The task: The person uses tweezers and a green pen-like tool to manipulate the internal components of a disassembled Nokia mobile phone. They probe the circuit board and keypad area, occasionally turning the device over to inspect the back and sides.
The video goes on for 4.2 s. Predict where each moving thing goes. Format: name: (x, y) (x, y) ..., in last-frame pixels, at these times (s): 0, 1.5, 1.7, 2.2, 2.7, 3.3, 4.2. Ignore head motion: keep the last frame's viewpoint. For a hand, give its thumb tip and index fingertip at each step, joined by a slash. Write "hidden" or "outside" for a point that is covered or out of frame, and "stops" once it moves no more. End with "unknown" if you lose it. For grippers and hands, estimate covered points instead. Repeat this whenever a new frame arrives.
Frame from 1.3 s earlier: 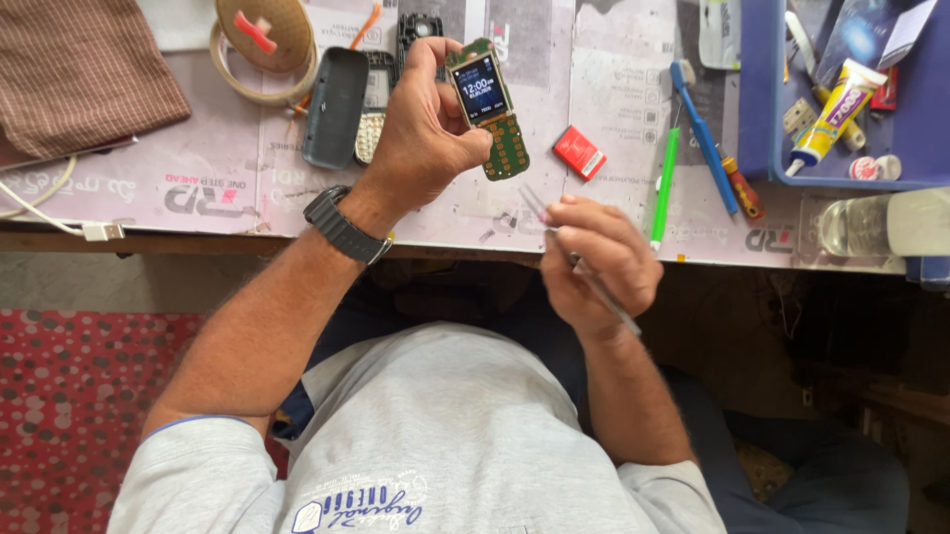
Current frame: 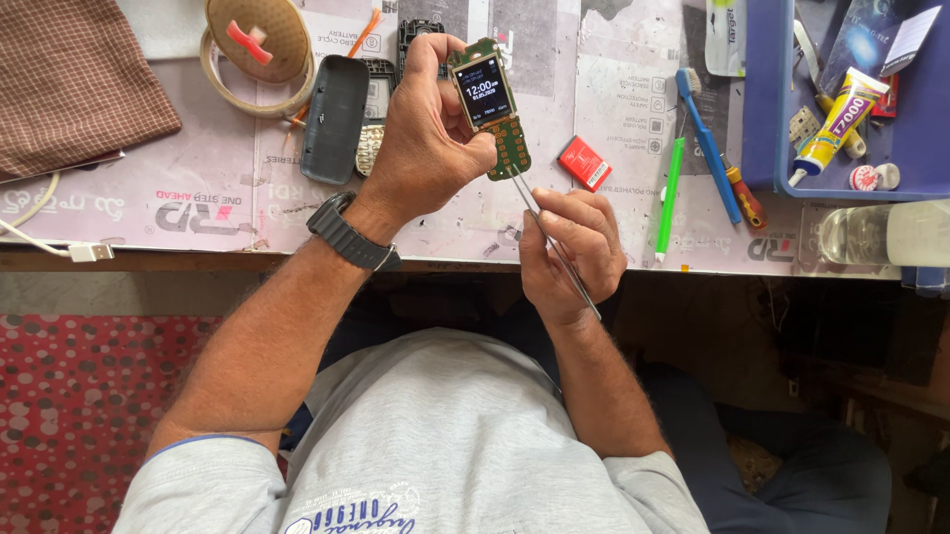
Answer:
metal tweezers: (555, 243) (546, 243) (547, 244) (545, 243) (546, 240) (548, 245) (568, 229)
right hand: (524, 206)/(548, 219) (510, 207)/(530, 216) (511, 208)/(531, 217) (517, 202)/(536, 214) (517, 202)/(535, 214) (516, 206)/(536, 218) (538, 191)/(562, 204)

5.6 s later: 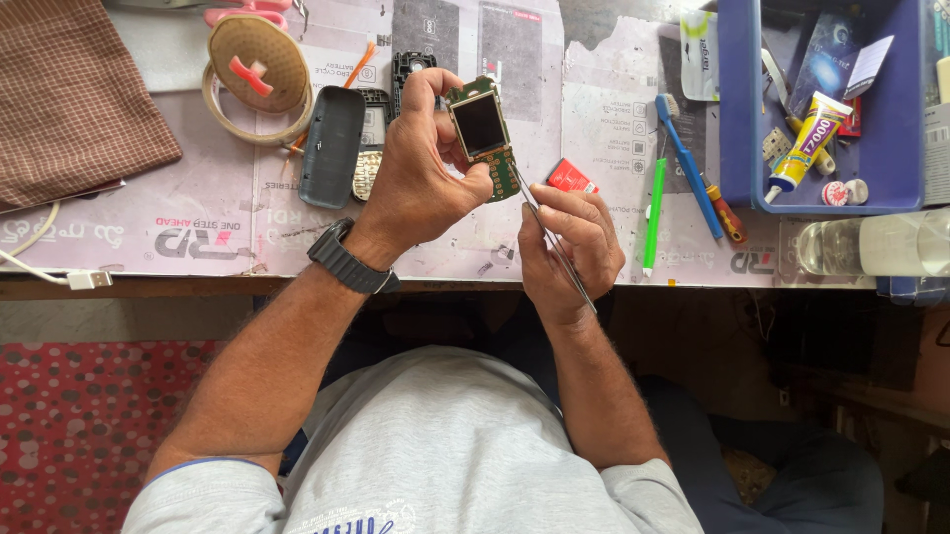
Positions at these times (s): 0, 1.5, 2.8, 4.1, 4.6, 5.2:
metal tweezers: (554, 239) (553, 237) (541, 255) stops
right hand: (520, 204)/(544, 216) (520, 202)/(544, 213) (508, 219)/(532, 232) (508, 217)/(530, 231) stops

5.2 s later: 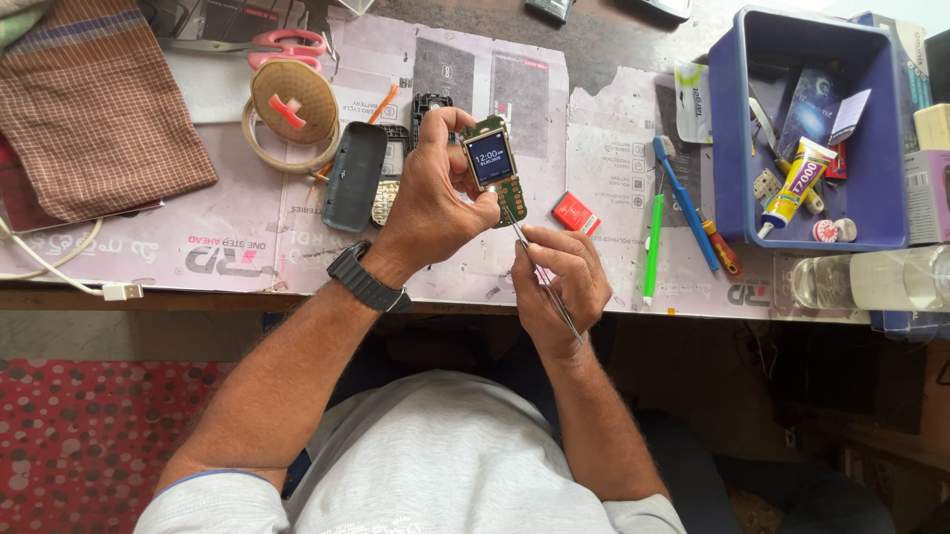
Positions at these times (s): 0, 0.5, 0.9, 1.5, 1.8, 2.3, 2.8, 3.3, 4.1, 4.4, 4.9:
green phone circuit board with screen: (494, 171) (494, 172) (495, 172) (494, 173) (491, 171) (494, 173) (494, 174) (492, 175) (495, 175) (511, 160) (533, 155)
metal tweezers: (543, 277) (545, 279) (542, 277) (542, 280) (548, 283) (554, 277) (556, 275) (554, 276) (540, 292) (570, 296) (568, 265)
left hand: (492, 192)/(474, 129) (494, 194)/(475, 129) (494, 194)/(476, 128) (495, 197)/(475, 129) (493, 195)/(473, 133) (493, 196)/(475, 130) (494, 196)/(477, 132) (492, 194)/(475, 133) (497, 196)/(480, 133) (504, 183)/(497, 116) (527, 177)/(532, 113)
right hand: (515, 239)/(536, 252) (516, 241)/(537, 255) (515, 241)/(536, 255) (513, 242)/(534, 256) (519, 245)/(543, 257) (524, 242)/(547, 252) (526, 241)/(549, 251) (524, 243)/(549, 251) (513, 253)/(537, 262) (543, 260)/(568, 270) (540, 228)/(565, 232)

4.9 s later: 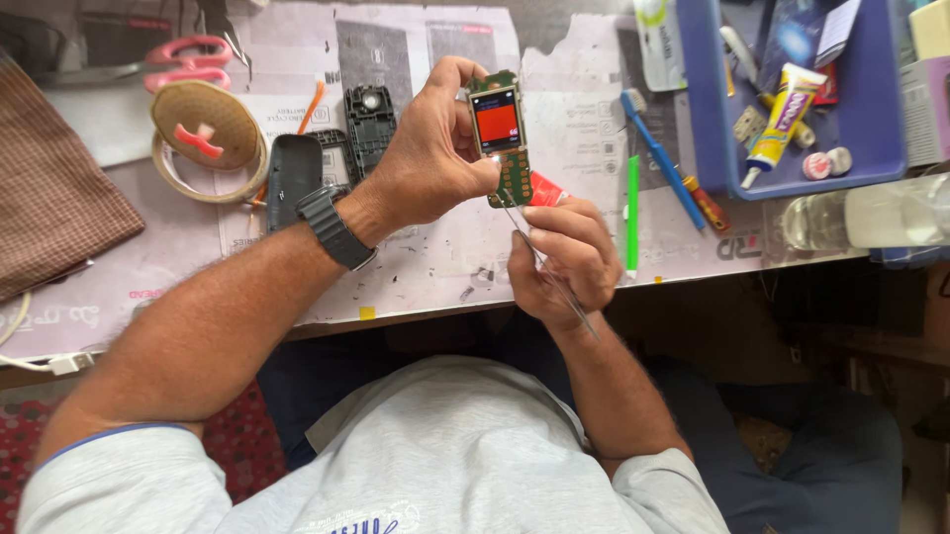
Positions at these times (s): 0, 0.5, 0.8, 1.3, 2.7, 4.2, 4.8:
metal tweezers: (549, 267) (532, 248) (529, 246) (531, 247) (532, 249) stops
left hand: (497, 163)/(492, 89) (492, 159)/(471, 91) (490, 160)/(470, 96) stops
right hand: (516, 227)/(541, 234) (506, 217)/(526, 219) (501, 214)/(519, 216) (503, 211)/(520, 214) (507, 213)/(521, 212) (510, 216)/(529, 218) (511, 213)/(530, 215)

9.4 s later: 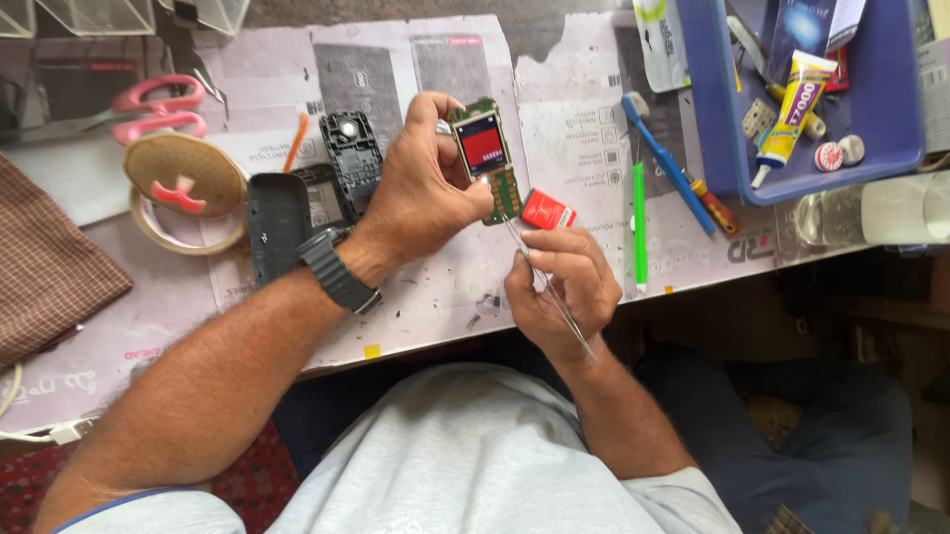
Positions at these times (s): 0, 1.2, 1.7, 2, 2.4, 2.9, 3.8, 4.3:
right hand: (519, 247)/(538, 256) (517, 238)/(537, 246) (532, 235)/(554, 243) (532, 235)/(551, 242) (532, 237)/(550, 244) (517, 246)/(539, 252) (501, 236)/(522, 247) (502, 235)/(520, 243)

